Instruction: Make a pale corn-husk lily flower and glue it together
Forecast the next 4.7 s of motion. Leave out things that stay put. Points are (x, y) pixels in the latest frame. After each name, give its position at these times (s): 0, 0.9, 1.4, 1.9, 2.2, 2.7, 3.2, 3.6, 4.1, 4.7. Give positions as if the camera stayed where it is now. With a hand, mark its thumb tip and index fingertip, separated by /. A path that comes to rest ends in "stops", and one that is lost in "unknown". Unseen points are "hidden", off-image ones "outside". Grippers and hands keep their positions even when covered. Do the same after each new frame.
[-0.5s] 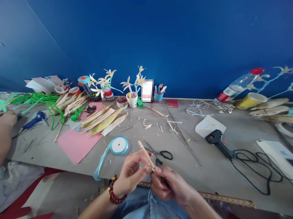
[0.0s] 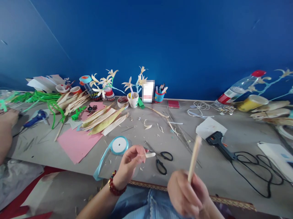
wooden stick: (193, 165) (152, 148) (169, 134) (162, 111) (158, 111) (172, 136) (174, 142) (176, 148) (196, 147) (196, 147)
small corn-husk petal: (150, 155) (155, 160) (152, 149) (151, 125) (148, 126) stops
wide pale corn husk: (115, 125) (115, 125) (115, 125) (115, 125) (115, 125) (115, 125) (115, 125) (118, 121) (122, 124) (141, 135)
left hand: (145, 156)/(142, 161) (149, 160)/(148, 163) (146, 150)/(144, 154) (135, 136)/(138, 133) (130, 134)/(134, 136) (114, 131)/(115, 134) (109, 136)/(111, 139) (113, 128)/(115, 127) (117, 122)/(121, 122) (133, 138)/(138, 133)
right hand: (187, 169)/(191, 199) (155, 159)/(162, 177) (161, 147)/(159, 150) (155, 123)/(157, 128) (155, 121)/(154, 121) (177, 148)/(175, 147) unknown

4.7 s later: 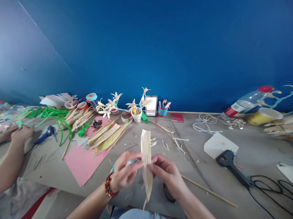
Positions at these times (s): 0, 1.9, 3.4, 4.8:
wooden stick: (207, 189) (207, 189) (207, 189) (165, 175)
wide pale corn husk: (146, 159) (127, 160) (116, 139) (116, 139)
narrow corn-husk strip: hidden (171, 156) (188, 150) (170, 159)
left hand: (138, 165)/(143, 159) (128, 167)/(129, 171) (163, 172)/(160, 178) (161, 178)/(161, 184)
right hand: (150, 164)/(151, 168) (176, 148)/(179, 151) (170, 161)/(170, 167) (166, 173)/(170, 192)

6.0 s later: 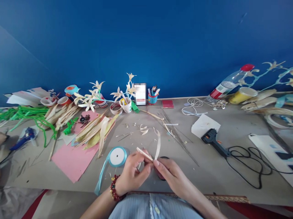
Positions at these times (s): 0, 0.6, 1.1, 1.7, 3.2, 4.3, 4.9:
wooden stick: (152, 159) (160, 161) (153, 165) (152, 166) (158, 170) (152, 165) (163, 167)
narrow corn-husk strip: (158, 147) (158, 166) (153, 161) (153, 162) (155, 173) (154, 151) (155, 167)
left hand: (150, 164)/(151, 168) (149, 164)/(149, 168) (151, 170)/(152, 174) (150, 169)/(152, 173) (148, 171)/(146, 174) (144, 163)/(144, 166) (139, 163)/(138, 167)
right hand: (154, 160)/(161, 176) (164, 160)/(170, 182) (157, 164)/(169, 182) (155, 165)/(167, 182) (160, 170)/(174, 187) (152, 175)/(160, 180) (165, 165)/(178, 184)

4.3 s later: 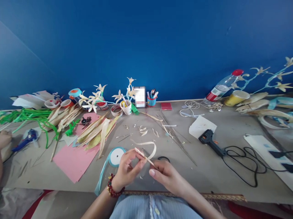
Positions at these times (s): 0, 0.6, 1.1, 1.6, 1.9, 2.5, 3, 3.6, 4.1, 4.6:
wooden stick: (151, 162) (161, 164) (215, 149) (187, 143) stops
narrow corn-husk strip: (153, 149) (154, 164) (137, 138) (152, 146) (154, 144) (150, 146) (136, 141) (137, 145) (137, 143) (139, 146)
black-handled scissors: (161, 161) (161, 161) (161, 161) (161, 161) (161, 161) (161, 161) (156, 164) (157, 165) (155, 167) (154, 172)
left hand: (143, 161)/(143, 163) (139, 161)/(138, 165) (132, 151)/(131, 156) (142, 157)/(142, 159) (147, 158)/(148, 161) (149, 153)/(148, 155) (137, 147)/(136, 149) (136, 142)/(133, 145) (136, 138)/(133, 143) (139, 140)/(138, 142)
right hand: (150, 171)/(159, 177) (163, 161)/(175, 179) (212, 148)/(204, 165) (180, 145)/(178, 144) (152, 154)/(152, 155) (150, 157)/(154, 162) (164, 169)/(162, 162) (163, 174)/(162, 170) (164, 180)/(163, 174) (162, 183)/(168, 178)

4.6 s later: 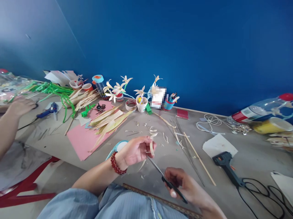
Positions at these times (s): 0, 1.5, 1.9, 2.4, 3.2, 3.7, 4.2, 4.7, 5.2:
black-handled scissors: (165, 178) (166, 171) stops
right hand: (170, 192)/(173, 187) (172, 184)/(169, 180) (172, 183)/(169, 178) (171, 183)/(170, 178) (171, 184)/(170, 178) (172, 183)/(168, 178) (170, 183)/(166, 179) (170, 183)/(166, 178) (166, 181)/(165, 177)

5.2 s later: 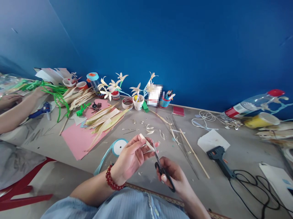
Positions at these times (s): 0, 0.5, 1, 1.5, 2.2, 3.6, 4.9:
narrow corn-husk strip: (148, 144) (147, 142) (148, 143) (148, 144) (151, 146) (149, 146) (151, 150)
black-handled scissors: (160, 166) (160, 166) (161, 166) (162, 167) (162, 168) (161, 167) (165, 174)
left hand: (146, 140)/(144, 142) (146, 140)/(144, 142) (146, 141)/(145, 143) (146, 140)/(144, 143) (147, 143)/(146, 144) (147, 142)/(145, 145) (151, 148)/(150, 148)
right hand: (162, 176)/(161, 172) (162, 176)/(161, 171) (165, 178)/(161, 172) (166, 179)/(163, 174) (167, 179)/(162, 176) (164, 179)/(164, 175) (172, 189)/(173, 182)

